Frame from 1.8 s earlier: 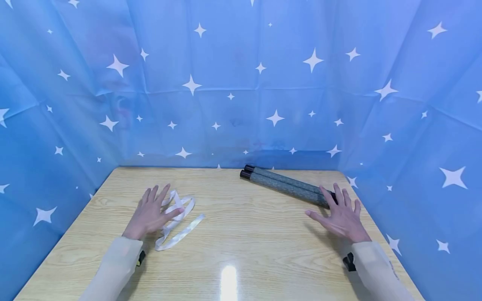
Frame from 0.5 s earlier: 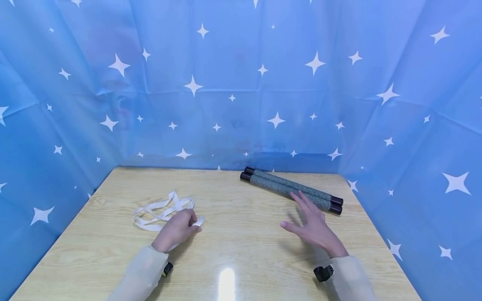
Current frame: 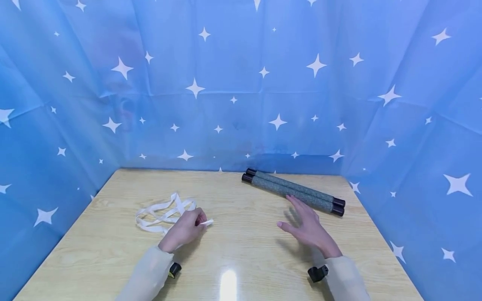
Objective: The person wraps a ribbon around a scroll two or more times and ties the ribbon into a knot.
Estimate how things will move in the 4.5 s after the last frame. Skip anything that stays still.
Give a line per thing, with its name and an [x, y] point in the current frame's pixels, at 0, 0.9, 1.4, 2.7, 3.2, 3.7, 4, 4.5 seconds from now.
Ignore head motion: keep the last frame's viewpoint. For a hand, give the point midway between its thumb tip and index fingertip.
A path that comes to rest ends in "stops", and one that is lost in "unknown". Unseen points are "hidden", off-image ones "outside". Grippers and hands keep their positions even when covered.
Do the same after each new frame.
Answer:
white satin ribbon: [164, 217] [177, 217] [177, 217] [169, 218] [221, 215] [207, 213] [196, 215] [187, 220]
left hand: [211, 225] [252, 215] [259, 222] [233, 224] [218, 219] [201, 216] [190, 218] [182, 222]
right hand: [289, 209] [265, 212] [255, 224] [281, 215] [295, 212] [308, 209] [316, 209] [328, 214]

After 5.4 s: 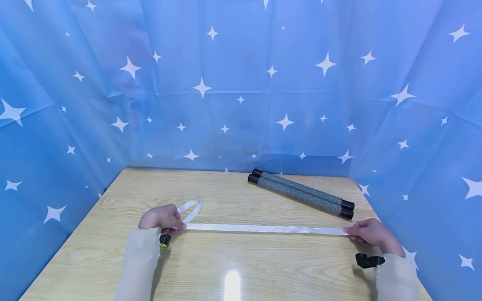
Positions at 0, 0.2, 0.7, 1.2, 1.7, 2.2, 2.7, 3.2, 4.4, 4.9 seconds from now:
gray-green scroll with dark end caps: [299, 192] [299, 192] [299, 192] [299, 192] [299, 192] [299, 192] [299, 192] [300, 192] [291, 204] [272, 215]
right hand: [354, 233] [357, 237] [361, 237] [356, 211] [324, 196] [304, 190] [296, 188] [297, 191] [292, 201] [273, 212]

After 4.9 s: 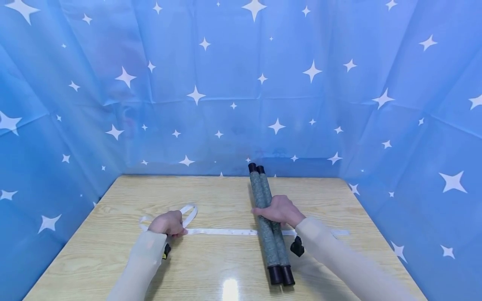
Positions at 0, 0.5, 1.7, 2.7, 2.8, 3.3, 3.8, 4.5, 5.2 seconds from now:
white satin ribbon: [197, 232] [196, 232] [197, 231] [200, 230] [201, 230] [202, 229] [205, 228] [212, 233] [223, 233]
gray-green scroll with dark end caps: [267, 216] [249, 229] [244, 233] stops
left hand: [189, 235] [189, 235] [188, 236] [189, 235] [189, 235] [189, 233] [191, 228] [173, 233] [149, 231]
right hand: [267, 213] [249, 226] [254, 223] [286, 233] [286, 234] [288, 236] [299, 226] [328, 215] [358, 208]

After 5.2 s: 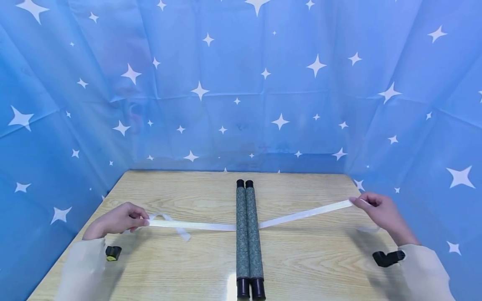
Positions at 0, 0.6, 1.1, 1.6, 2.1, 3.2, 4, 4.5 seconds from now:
white satin ribbon: [226, 227] [230, 227] [232, 228] [232, 228] [233, 228] [232, 226] [233, 224] [238, 207]
left hand: [154, 224] [124, 211] [135, 214] [189, 224] [211, 230] [214, 220] [231, 200] [246, 198]
right hand: [362, 204] [380, 206] [364, 208] [331, 220] [316, 230] [305, 217] [294, 197] [275, 192]

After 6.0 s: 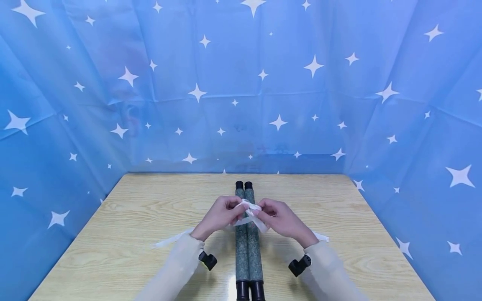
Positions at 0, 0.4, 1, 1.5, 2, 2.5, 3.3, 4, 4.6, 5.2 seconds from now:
left hand: [253, 209] [253, 207] [253, 203] [253, 206] [254, 209] [252, 209] [240, 203] [209, 195] [173, 192] [146, 201]
right hand: [260, 213] [277, 203] [267, 238] [258, 215] [253, 217] [255, 219] [275, 214] [304, 205] [327, 206] [346, 209]

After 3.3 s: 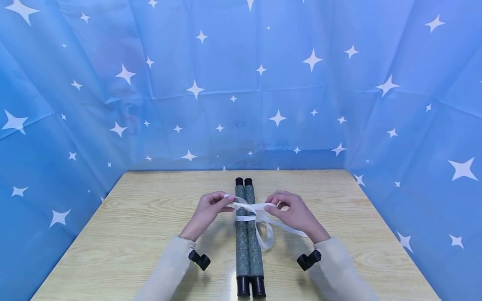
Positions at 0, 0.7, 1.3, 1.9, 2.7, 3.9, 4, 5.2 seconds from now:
white satin ribbon: [252, 214] [246, 206] [246, 205] [247, 218] stops
left hand: [240, 199] [209, 192] [173, 190] [145, 199] [143, 219] [126, 217] [140, 216] [234, 228]
right hand: [274, 210] [303, 201] [327, 202] [346, 205] [350, 216] [367, 206] [365, 206] [359, 225]

